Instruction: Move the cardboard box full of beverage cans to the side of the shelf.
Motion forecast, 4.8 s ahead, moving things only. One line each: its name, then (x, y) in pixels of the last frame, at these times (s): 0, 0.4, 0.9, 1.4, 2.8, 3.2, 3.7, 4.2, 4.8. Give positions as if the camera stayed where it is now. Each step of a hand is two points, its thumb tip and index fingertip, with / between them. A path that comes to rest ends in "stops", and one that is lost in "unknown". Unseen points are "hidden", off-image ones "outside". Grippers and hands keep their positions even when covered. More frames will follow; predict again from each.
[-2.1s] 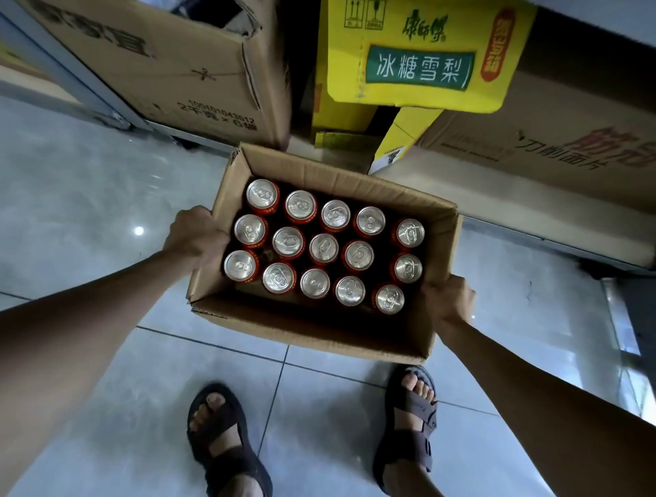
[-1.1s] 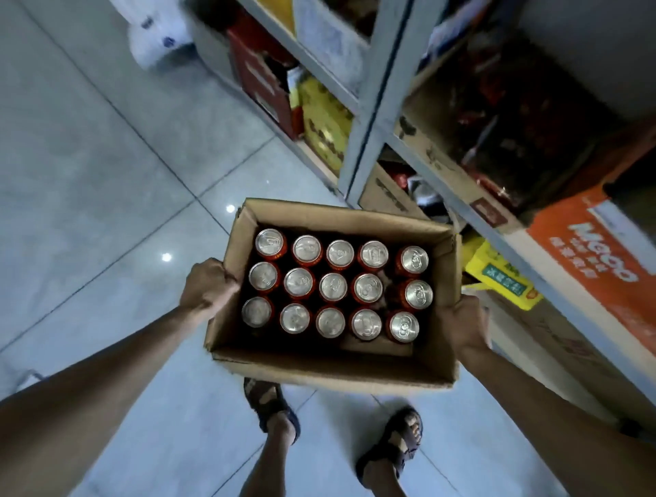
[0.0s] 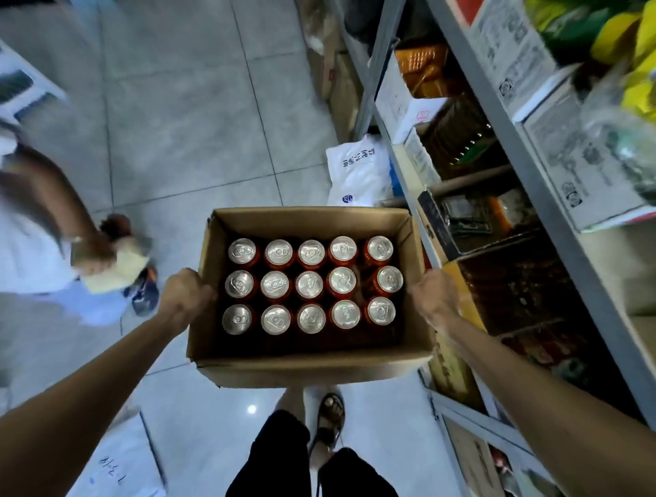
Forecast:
open cardboard box: (310, 295) (278, 144) (241, 1) outside outside outside outside outside outside
red beverage can: (238, 320) (218, 176) (192, 42) outside outside outside outside outside outside
red beverage can: (276, 320) (249, 171) (220, 31) outside outside outside outside outside outside
red beverage can: (276, 285) (250, 146) (218, 14) outside outside outside outside outside outside
red beverage can: (312, 319) (281, 176) (249, 39) outside outside outside outside outside outside
red beverage can: (240, 285) (219, 149) (192, 20) outside outside outside outside outside outside
left hand: (207, 293)/(198, 295) (194, 154)/(185, 157) (165, 16)/(158, 17) outside outside outside outside outside outside
right hand: (414, 287)/(417, 297) (372, 138)/(378, 152) (320, 0)/(326, 11) outside outside outside outside outside outside

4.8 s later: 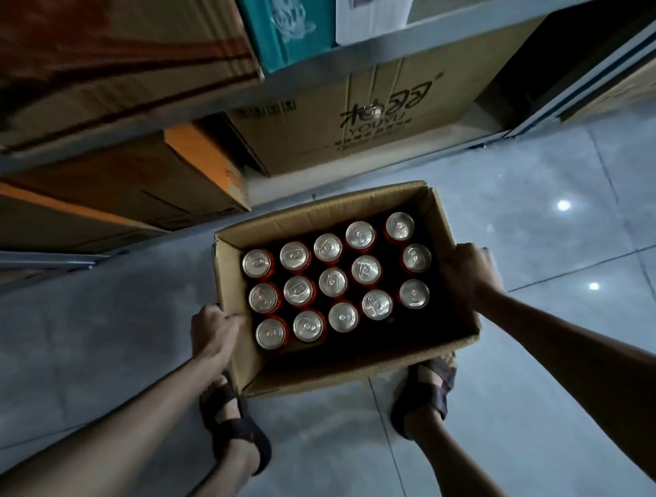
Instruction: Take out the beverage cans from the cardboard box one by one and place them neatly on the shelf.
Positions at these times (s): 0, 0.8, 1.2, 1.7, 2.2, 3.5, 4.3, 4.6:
open cardboard box: (343, 290) (373, 226) stops
red beverage can: (272, 334) (316, 267) (319, 264) (308, 268) (312, 242) hidden hidden hidden
red beverage can: (309, 326) (347, 258) stops
red beverage can: (299, 291) (336, 232) stops
red beverage can: (343, 318) (371, 249) stops
red beverage can: (264, 298) (308, 240) stops
left hand: (247, 318)/(234, 323) (295, 254)/(289, 256) (296, 265)/(297, 257) (291, 266)/(293, 260) (311, 303)/(312, 233) unknown
right hand: (451, 263)/(453, 269) (454, 203)/(453, 205) (353, 263)/(343, 238) (311, 265)/(313, 247) (301, 269)/(335, 206) unknown

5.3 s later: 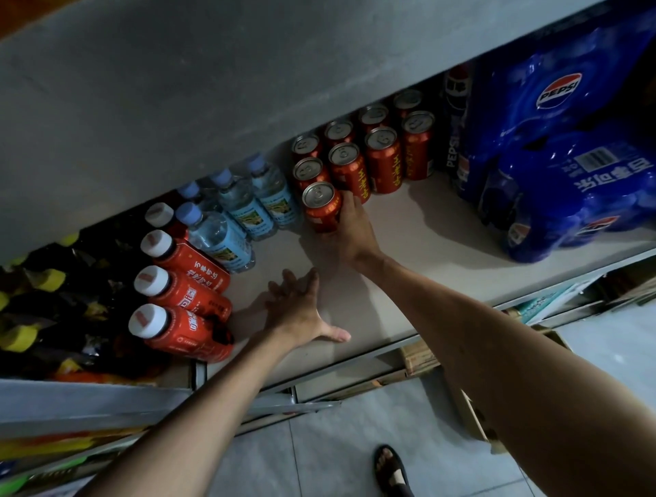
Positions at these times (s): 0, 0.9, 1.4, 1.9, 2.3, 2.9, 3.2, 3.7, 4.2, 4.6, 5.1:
red beverage can: (513, 410) (513, 410) (513, 410) (505, 409) (515, 410) (643, 387) outside (426, 251) (380, 215) (363, 207) (351, 201)
left hand: (348, 337)/(312, 266) (557, 430)/(557, 422) (486, 398)/(467, 391) (461, 395)/(450, 386) (464, 397)/(465, 394) outside/(623, 377) outside (405, 351)/(369, 268) (382, 357)/(343, 269) (387, 345)/(343, 262) (384, 350)/(347, 264)
right hand: (315, 226)/(334, 196) (630, 431)/(624, 426) (515, 426)/(522, 406) (499, 412)/(506, 404) (534, 411)/(528, 411) outside outside (418, 284)/(443, 232) (372, 234)/(387, 191) (364, 218)/(384, 183) (355, 219)/(377, 182)

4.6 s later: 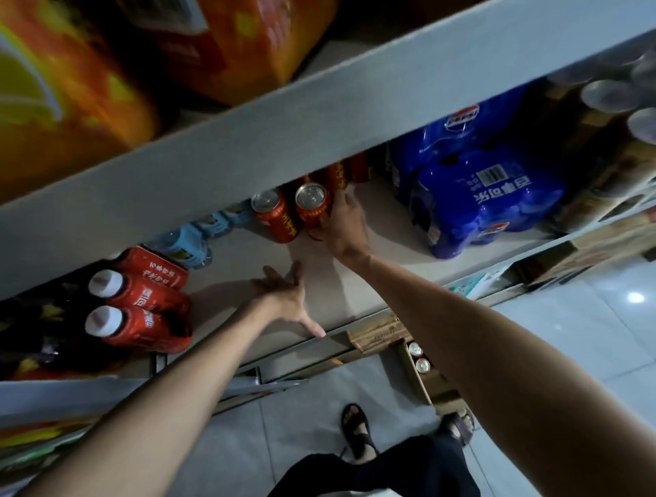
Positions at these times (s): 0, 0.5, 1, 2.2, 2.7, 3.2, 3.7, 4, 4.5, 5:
red beverage can: (442, 365) (442, 365) (442, 365) (442, 365) (442, 365) (442, 367) (551, 349) outside (582, 279) (384, 238)
left hand: (327, 334)/(293, 260) (324, 338)/(297, 263) (322, 336)/(293, 264) (457, 375)/(459, 380) (416, 368)/(421, 369) (411, 368)/(409, 365) (546, 371)/(527, 353) (648, 345)/(624, 299) (550, 306)/(544, 274) (386, 278)/(379, 238)
right hand: (309, 223)/(327, 191) (302, 223)/(322, 189) (311, 224)/(332, 193) (514, 419)/(506, 413) (447, 377)/(448, 361) (440, 372)/(447, 361) (566, 349)/(554, 341) outside (583, 263)/(570, 232) (363, 245)/(384, 224)

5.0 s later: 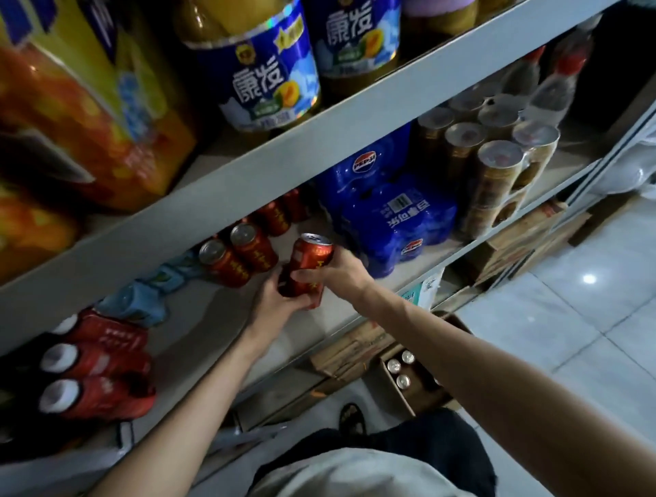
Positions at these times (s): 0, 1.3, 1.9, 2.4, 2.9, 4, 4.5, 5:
red beverage can: (309, 268) (278, 231) stops
red beverage can: (441, 379) (441, 379) (441, 379) (441, 379) (441, 379) (430, 386) (477, 364) (583, 300)
left hand: (318, 303)/(307, 269) (316, 346)/(285, 288) (317, 342)/(283, 287) (384, 308)/(386, 292) (451, 377)/(448, 378) (389, 386)/(381, 385) (470, 381)/(463, 362) (570, 298)/(547, 287)
right hand: (294, 277)/(314, 256) (276, 248)/(290, 223) (274, 252)/(286, 216) (404, 316)/(397, 306) (506, 422)/(499, 417) (427, 390)/(434, 385) (494, 360)/(487, 360) (614, 285)/(591, 279)

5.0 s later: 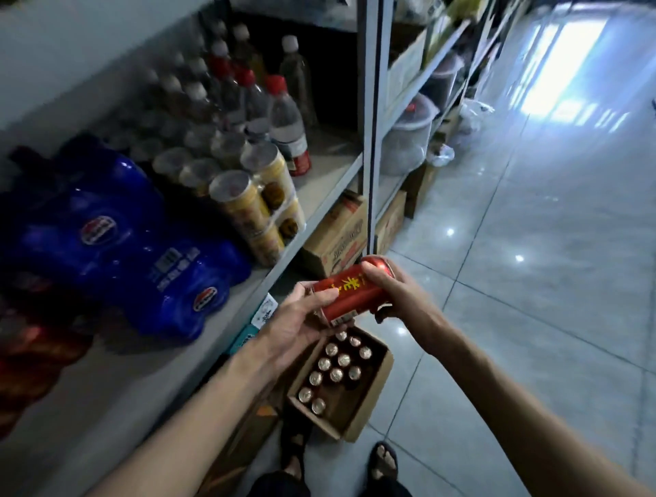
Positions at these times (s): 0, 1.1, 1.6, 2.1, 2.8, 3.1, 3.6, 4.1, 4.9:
red beverage can: (352, 291) (40, 365) (46, 342) (45, 340) (38, 320) (35, 314) (17, 317) outside hidden
left hand: (333, 299)/(328, 288) (77, 442)/(39, 389) (105, 481)/(65, 402) (109, 482)/(78, 419) (107, 479)/(70, 404) (107, 481)/(68, 402) (108, 477)/(64, 405) (185, 404)/(181, 373) (302, 406)/(298, 408)
right hand: (358, 271)/(354, 267) (20, 405)/(66, 339) (47, 345)/(64, 329) (55, 374)/(92, 331) (51, 354)/(83, 326) (38, 346)/(71, 324) (44, 359)/(56, 347) (250, 379)/(235, 386) (334, 406)/(331, 395)

